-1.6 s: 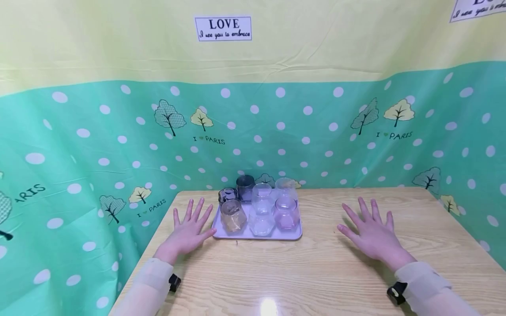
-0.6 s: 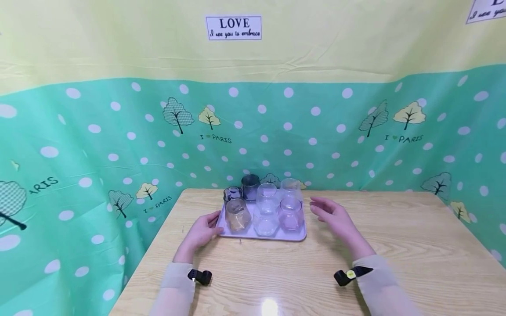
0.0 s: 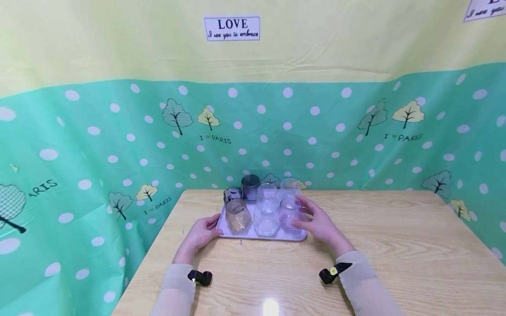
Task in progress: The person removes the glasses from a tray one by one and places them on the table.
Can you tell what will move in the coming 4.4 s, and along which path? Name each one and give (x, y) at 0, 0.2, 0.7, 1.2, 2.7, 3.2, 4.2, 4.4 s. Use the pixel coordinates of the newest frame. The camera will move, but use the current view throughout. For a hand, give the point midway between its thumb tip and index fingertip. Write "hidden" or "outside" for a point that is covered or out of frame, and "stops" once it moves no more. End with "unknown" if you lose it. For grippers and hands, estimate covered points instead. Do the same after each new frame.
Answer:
pink-tinted faceted glass: (290, 216) (290, 216) (290, 216) (290, 215) (291, 216) (291, 217) (305, 219) (313, 217)
right hand: (292, 210) (291, 211) (290, 212) (292, 212) (291, 215) (291, 217) (307, 218) (315, 217)

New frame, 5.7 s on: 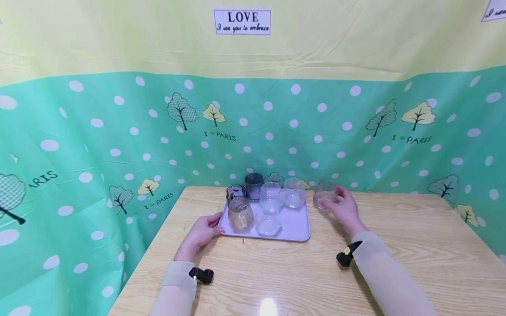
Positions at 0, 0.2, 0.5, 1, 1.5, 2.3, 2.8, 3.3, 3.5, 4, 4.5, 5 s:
right hand: (328, 194) (328, 193) (327, 193) (328, 193) (327, 194) (327, 194) (328, 193) (332, 191) (331, 188) (310, 192) (296, 190) (293, 184)

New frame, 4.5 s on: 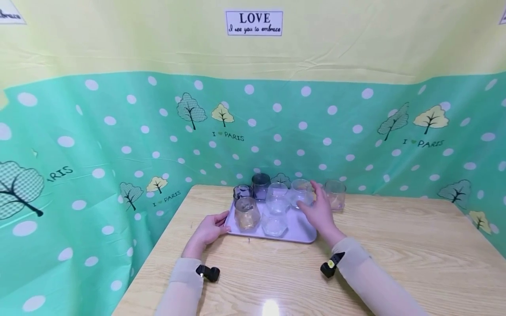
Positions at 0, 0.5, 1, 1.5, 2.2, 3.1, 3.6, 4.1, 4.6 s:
clear faceted glass: (301, 194) (300, 194) (300, 194) (301, 194) (300, 194) (300, 194) (303, 195) (307, 199) (325, 211)
right hand: (303, 192) (300, 185) (300, 184) (301, 186) (301, 188) (301, 189) (304, 189) (309, 193) (326, 206)

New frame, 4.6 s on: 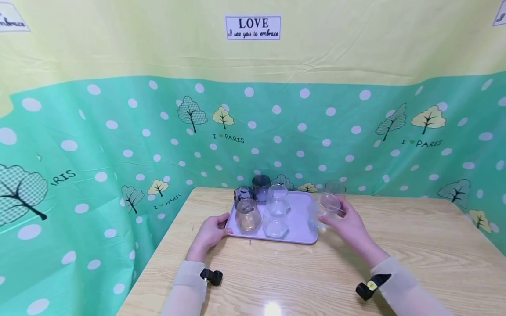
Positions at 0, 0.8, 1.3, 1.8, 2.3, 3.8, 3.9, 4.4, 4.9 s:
clear faceted glass: (325, 212) (363, 218) (366, 207) (364, 201) stops
right hand: (327, 206) (365, 212) (370, 202) (367, 196) stops

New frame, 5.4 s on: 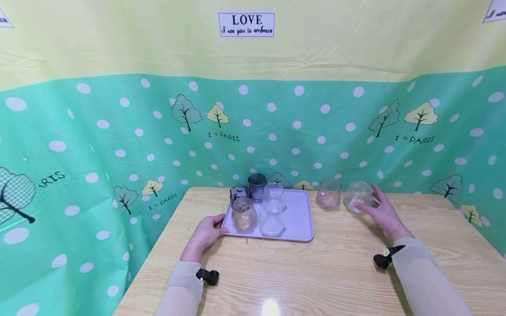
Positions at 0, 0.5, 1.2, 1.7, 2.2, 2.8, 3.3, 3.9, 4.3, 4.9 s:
right hand: (366, 194) (371, 194) (375, 195) (371, 198) (344, 200) (286, 210) (270, 213) stops

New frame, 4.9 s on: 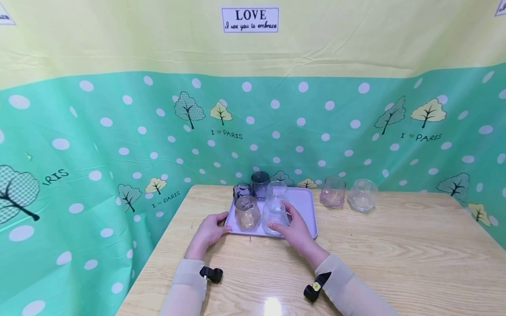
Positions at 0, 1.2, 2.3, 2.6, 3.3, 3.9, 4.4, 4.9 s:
clear faceted glass: (275, 218) (277, 218) (298, 220) (313, 219) (349, 225) (388, 225) (399, 215) (396, 205)
right hand: (273, 213) (275, 215) (298, 213) (316, 211) (356, 218) (394, 218) (407, 210) (404, 198)

